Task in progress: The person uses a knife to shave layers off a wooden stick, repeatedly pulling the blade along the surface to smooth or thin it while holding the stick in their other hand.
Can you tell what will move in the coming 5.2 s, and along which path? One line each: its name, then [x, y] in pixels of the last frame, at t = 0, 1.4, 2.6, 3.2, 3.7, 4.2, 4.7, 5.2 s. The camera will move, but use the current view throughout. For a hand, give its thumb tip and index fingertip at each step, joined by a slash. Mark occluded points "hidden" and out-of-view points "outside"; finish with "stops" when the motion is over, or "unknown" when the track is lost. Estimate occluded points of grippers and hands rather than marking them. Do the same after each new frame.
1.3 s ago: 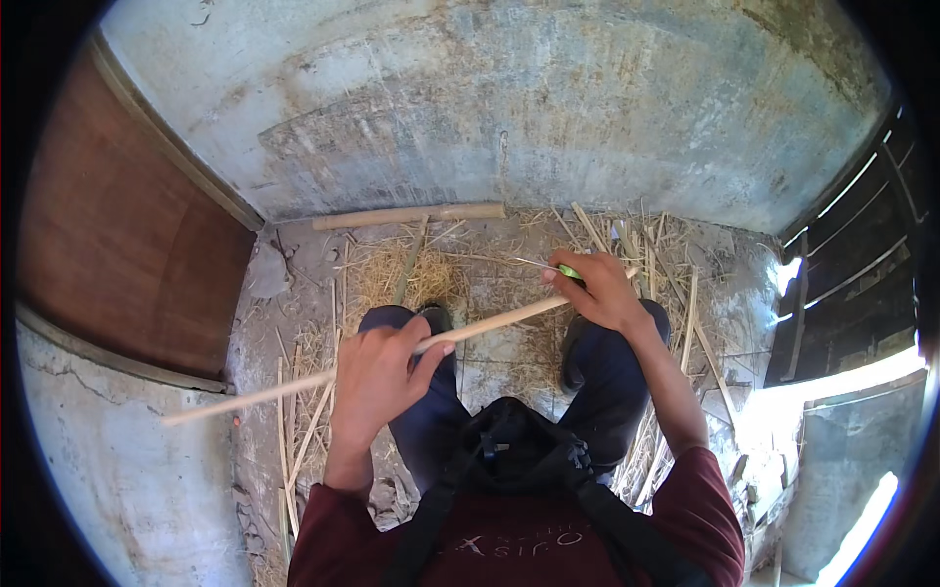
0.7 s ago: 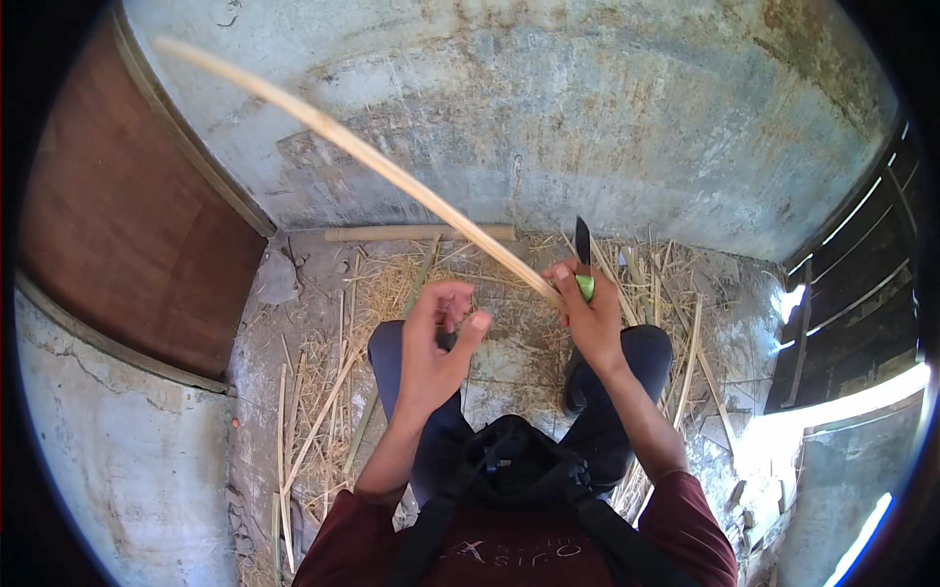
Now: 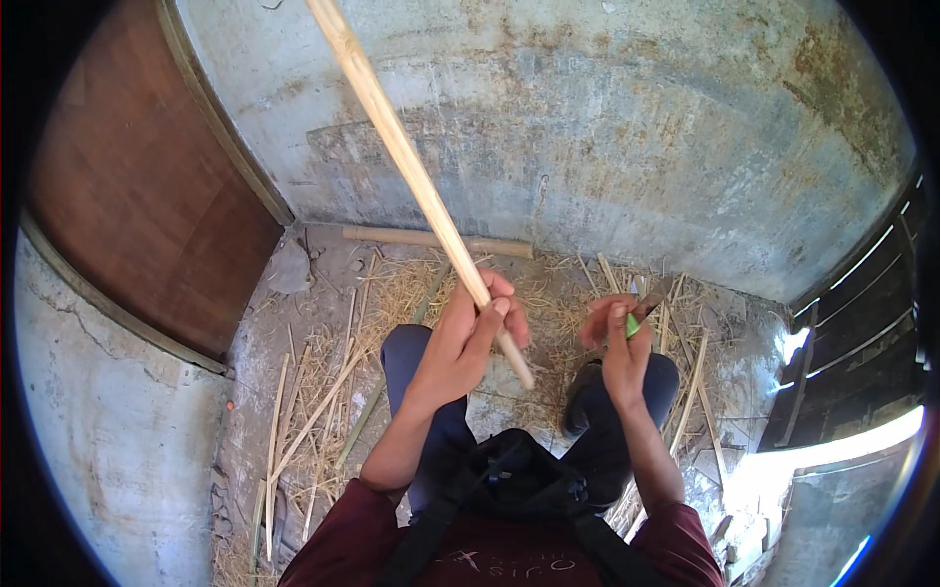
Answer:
long pale wooden stick: [404, 154] [636, 264] [625, 295] [614, 299] [616, 294] [601, 295] [606, 290] [617, 264]
green-handled knife: [640, 311] [566, 335] [608, 316] [643, 290] [641, 280] [603, 299] [720, 239] [676, 287]
left hand: [500, 300]/[508, 294] [512, 385]/[511, 377] [513, 394]/[508, 385] [498, 398]/[494, 391] [495, 396]/[491, 389] [489, 398]/[485, 393] [479, 405]/[476, 403] [491, 399]/[486, 417]
right hand: [617, 304]/[596, 306] [566, 364]/[579, 355] [608, 337]/[626, 337] [635, 311]/[649, 311] [641, 303]/[653, 309] [611, 317]/[623, 326] [697, 266]/[698, 270] [652, 291]/[654, 266]

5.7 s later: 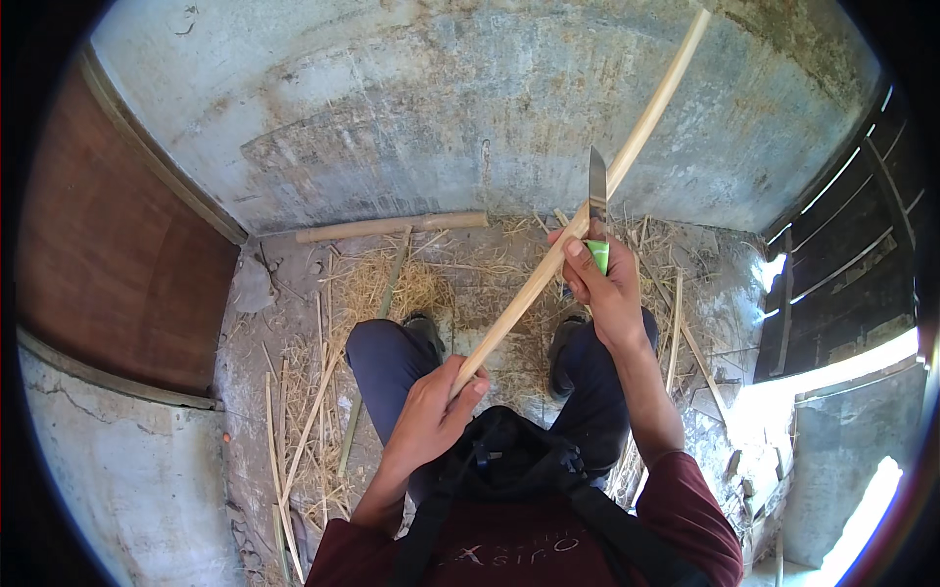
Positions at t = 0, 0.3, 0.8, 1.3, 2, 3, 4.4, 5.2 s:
long pale wooden stick: [570, 238] [562, 235] [577, 241] [587, 236] [560, 249] [553, 240] [543, 248] [533, 250]
green-handled knife: [598, 223] [582, 251] [522, 330] [520, 340] [572, 251] [511, 316] [540, 261] [557, 245]
left hand: [483, 375]/[475, 384] [487, 370]/[479, 388] [501, 369]/[487, 383] [496, 371]/[478, 386] [486, 378]/[470, 393] [478, 380]/[464, 392] [466, 387]/[455, 402] [460, 390]/[451, 405]
right hand: [567, 240]/[550, 237] [583, 274]/[597, 235] [527, 356]/[542, 342] [526, 358]/[539, 351] [568, 279]/[582, 282] [527, 333]/[538, 330] [555, 283]/[565, 285] [571, 263]/[583, 265]

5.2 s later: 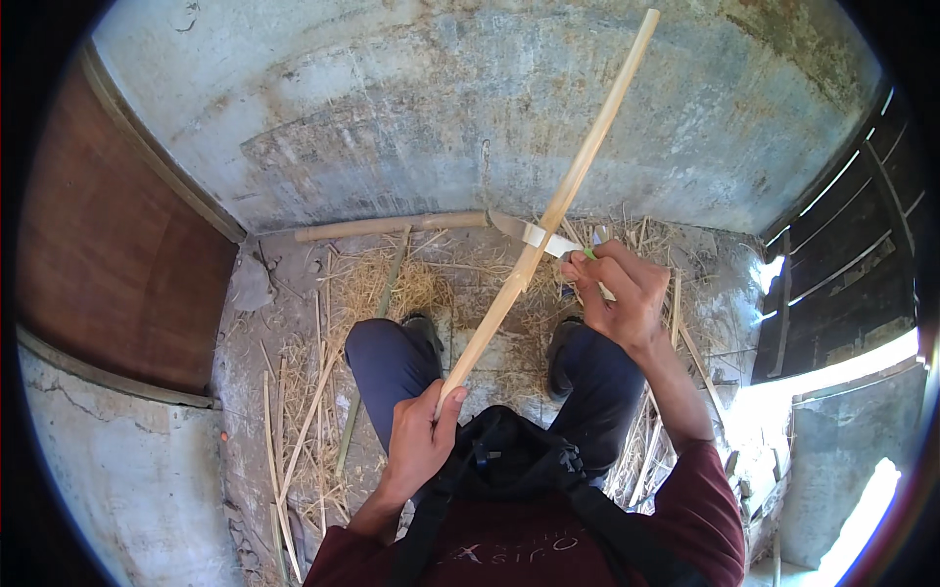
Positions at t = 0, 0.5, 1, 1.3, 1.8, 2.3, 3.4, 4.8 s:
long pale wooden stick: [535, 251] [541, 245] [548, 245] [551, 241] [555, 236] [551, 229] [553, 228] [544, 229]
green-handled knife: [558, 247] [549, 259] [564, 242] [545, 258] [561, 247] [511, 317] [541, 281] [555, 238]
right hand: [572, 264]/[584, 266] [557, 292]/[565, 265] [560, 266]/[580, 237] [550, 289]/[567, 273] [564, 274]/[587, 274] [534, 323]/[553, 327] [550, 301]/[573, 299] [562, 254]/[583, 263]

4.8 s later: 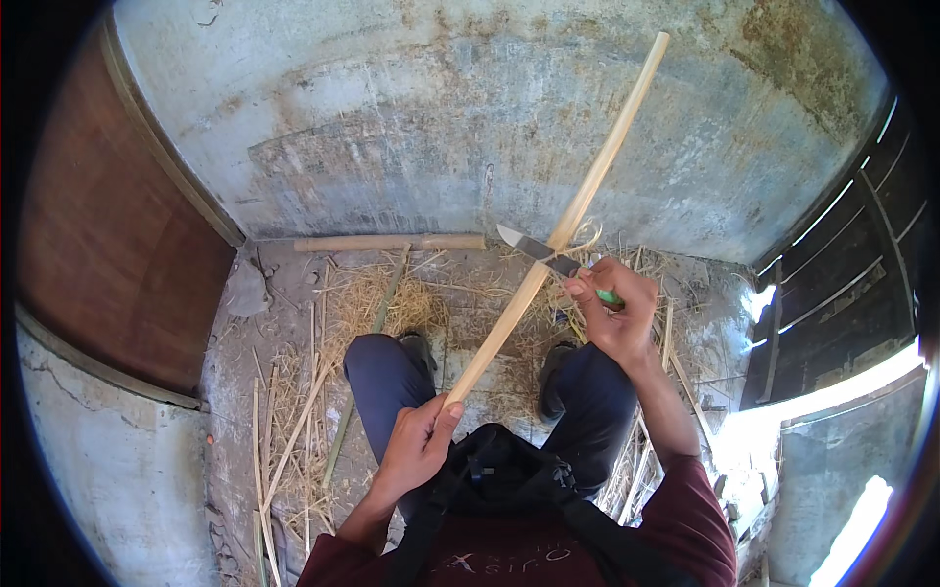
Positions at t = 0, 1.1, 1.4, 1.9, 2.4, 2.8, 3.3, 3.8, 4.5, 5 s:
long pale wooden stick: [549, 255] [545, 264] [569, 280] [552, 271] [545, 273] [556, 281] [518, 263] [554, 287] [536, 250] [570, 258]
green-handled knife: [561, 264] [539, 293] [671, 201] [624, 241] [583, 266] [630, 240] [649, 244] [614, 246] [583, 316] [500, 369]
left hand: [460, 407]/[457, 418] [458, 408]/[453, 421] [462, 425]/[456, 438] [462, 415]/[458, 427] [463, 414]/[458, 426] [462, 417]/[455, 435] [438, 410]/[438, 436] [450, 428]/[437, 408] [477, 375]/[476, 384] [491, 384]/[502, 395]
right hand: [567, 280]/[586, 289] [567, 286]/[580, 297] [662, 217]/[667, 234] [585, 266]/[590, 240] [564, 262]/[576, 273] [595, 245]/[585, 257] [612, 245]/[615, 223] [565, 267]/[562, 248] [555, 335]/[582, 299] [505, 386]/[517, 375]

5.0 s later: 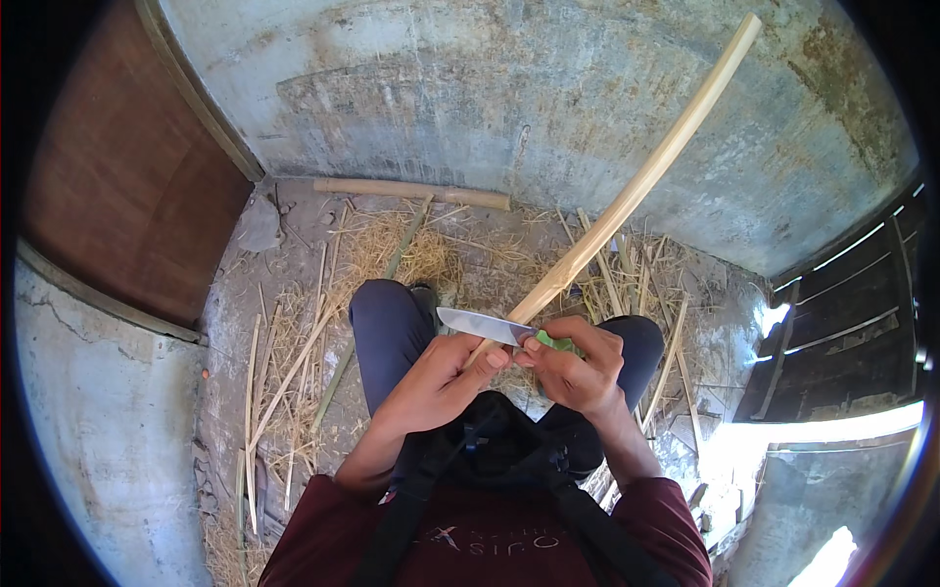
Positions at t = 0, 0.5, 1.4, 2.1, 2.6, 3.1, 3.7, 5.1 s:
long pale wooden stick: [605, 229] [606, 234] [631, 238] [577, 230] [584, 250] [598, 244] [601, 249] [592, 272]
green-handled knife: [514, 335] [518, 330] [557, 315] [603, 257] [608, 252] [621, 266] [620, 274] [537, 329]
left hand: [503, 350]/[511, 363] [504, 344]/[499, 362] [515, 363]/[520, 347] [467, 351]/[454, 385] [491, 365]/[479, 373] [528, 343]/[509, 347] [525, 343]/[510, 345] [517, 337]/[509, 335]
right hand: [516, 353]/[531, 344] [514, 349]/[532, 344] [552, 327]/[572, 329] [607, 287]/[623, 275] [561, 278]/[602, 244] [553, 292]/[597, 266] [552, 297]/[597, 275] [532, 358]/[553, 344]

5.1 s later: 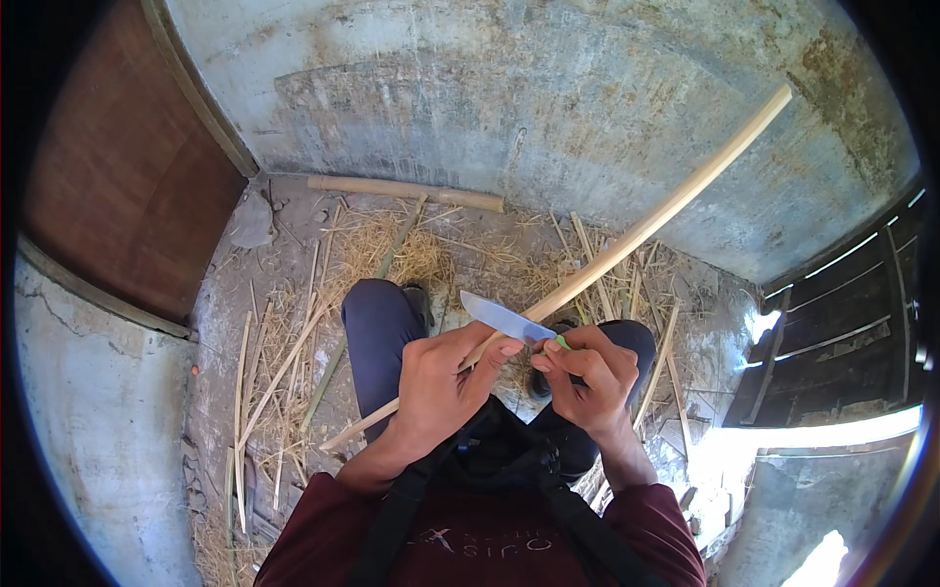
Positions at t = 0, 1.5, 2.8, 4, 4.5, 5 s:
long pale wooden stick: [587, 276] [585, 278] [589, 254] [591, 260] [605, 269] [616, 270]
green-handled knife: [532, 332] [573, 294] [526, 331] [516, 330] [521, 343] [529, 348]
left hand: [512, 340]/[504, 337] [500, 341]/[484, 347] [500, 355]/[497, 338] [491, 348]/[500, 350] [495, 359]/[496, 368] [497, 365]/[501, 358]
right hand: [526, 360]/[547, 347] [580, 318]/[599, 326] [520, 353]/[543, 348] [517, 352]/[537, 341] [513, 361]/[539, 358] [518, 363]/[545, 360]

